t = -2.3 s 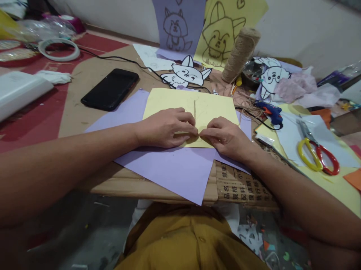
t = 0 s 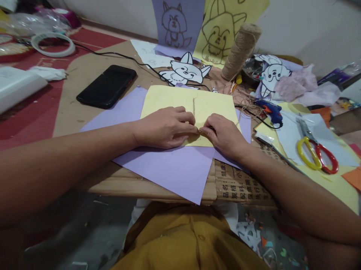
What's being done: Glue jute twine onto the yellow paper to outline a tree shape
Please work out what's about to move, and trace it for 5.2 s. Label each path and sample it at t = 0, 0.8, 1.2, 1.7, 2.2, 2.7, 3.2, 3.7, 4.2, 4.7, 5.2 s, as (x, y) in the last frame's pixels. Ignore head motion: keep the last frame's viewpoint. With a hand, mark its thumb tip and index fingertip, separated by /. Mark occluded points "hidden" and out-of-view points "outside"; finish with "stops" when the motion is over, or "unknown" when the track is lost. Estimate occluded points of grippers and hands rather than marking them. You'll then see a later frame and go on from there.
left hand: (185, 135)/(198, 136) (188, 135)/(196, 135) (189, 135)/(197, 135) (188, 131)/(195, 130) (193, 128)/(193, 131) (194, 136)/(197, 137) (195, 136)/(199, 136) (194, 137)/(198, 137) (194, 137)/(195, 139) (192, 134)/(196, 137) (191, 135)/(196, 138)

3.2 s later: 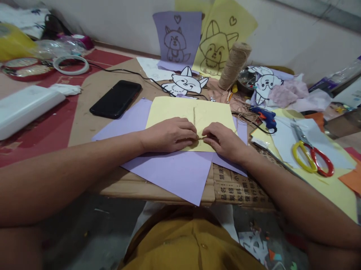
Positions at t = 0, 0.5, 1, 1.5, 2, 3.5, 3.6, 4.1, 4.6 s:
left hand: (195, 142)/(199, 142) (194, 143)/(198, 142) (194, 143)/(195, 145) (192, 140)/(196, 143) (191, 141)/(196, 144) (194, 148)/(199, 142) (195, 151)/(200, 141) (196, 156)/(197, 143) (196, 152)/(199, 139)
right hand: (204, 139)/(202, 141) (201, 135)/(202, 139) (200, 134)/(204, 139) (198, 134)/(204, 140) (198, 134)/(206, 141) (197, 131)/(205, 140) (197, 131)/(204, 140) (201, 139)/(204, 138) (204, 137)/(204, 141)

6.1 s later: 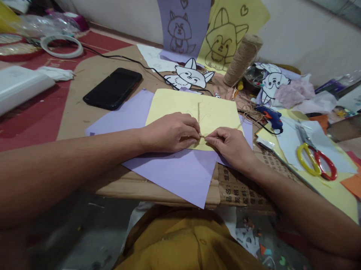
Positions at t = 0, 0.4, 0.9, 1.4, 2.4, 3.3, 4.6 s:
jute twine strand: (203, 137) (203, 138) (205, 140) (204, 138) (206, 140) (208, 133) (224, 129)
blue hot glue gun: (272, 117) (272, 117) (272, 117) (272, 117) (272, 117) (272, 117) (327, 85)
left hand: (197, 140)/(200, 142) (196, 141)/(201, 141) (196, 142)/(201, 143) (196, 137)/(204, 138) (198, 144)/(203, 146) (207, 138)/(201, 140) (207, 138)/(203, 140)
right hand: (206, 139)/(205, 143) (206, 141)/(202, 145) (209, 148)/(205, 150) (209, 148)/(207, 152) (209, 146)/(207, 151) (208, 136)/(207, 138) (305, 101)/(315, 89)

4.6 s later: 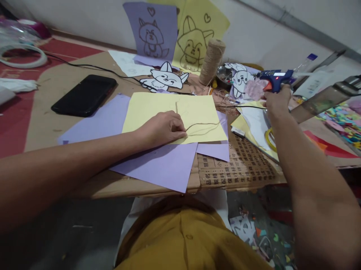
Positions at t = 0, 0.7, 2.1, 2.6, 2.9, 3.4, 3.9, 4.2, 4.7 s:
jute twine strand: (200, 124) (196, 122) (192, 118) stops
blue hot glue gun: (276, 79) (234, 110) (216, 125) (216, 127) (216, 128) (216, 129) (217, 129) stops
right hand: (265, 93)/(271, 83) (231, 130)/(230, 122) (216, 139)/(210, 135) (215, 140)/(208, 130) (216, 141)/(208, 132) (217, 140)/(211, 132) (217, 140)/(215, 136) (217, 141)/(214, 135) (218, 142)/(211, 133)

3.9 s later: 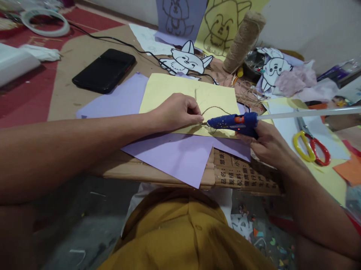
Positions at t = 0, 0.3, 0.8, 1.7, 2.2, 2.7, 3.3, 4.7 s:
blue hot glue gun: (237, 123) (238, 124) (239, 126) (236, 130) (229, 141) (227, 141) (227, 142) (226, 147)
right hand: (237, 135)/(234, 131) (237, 137)/(234, 130) (238, 138)/(231, 127) (241, 140)/(229, 127) (242, 138)/(227, 132) (238, 136)/(226, 130) (243, 133)/(227, 130) (243, 140)/(227, 137)

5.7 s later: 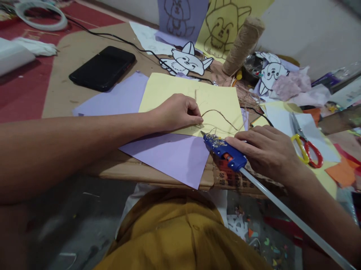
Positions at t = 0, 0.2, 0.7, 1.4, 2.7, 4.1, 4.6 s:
jute twine strand: (214, 110) (214, 110) (214, 111) (214, 111) (214, 110) (219, 112) (203, 120)
blue hot glue gun: (226, 152) (227, 147) (227, 149) (229, 144) hidden (269, 100) (276, 102)
right hand: (241, 145)/(227, 141) (237, 145)/(227, 138) (233, 149)/(227, 139) (233, 149)/(228, 136) unknown

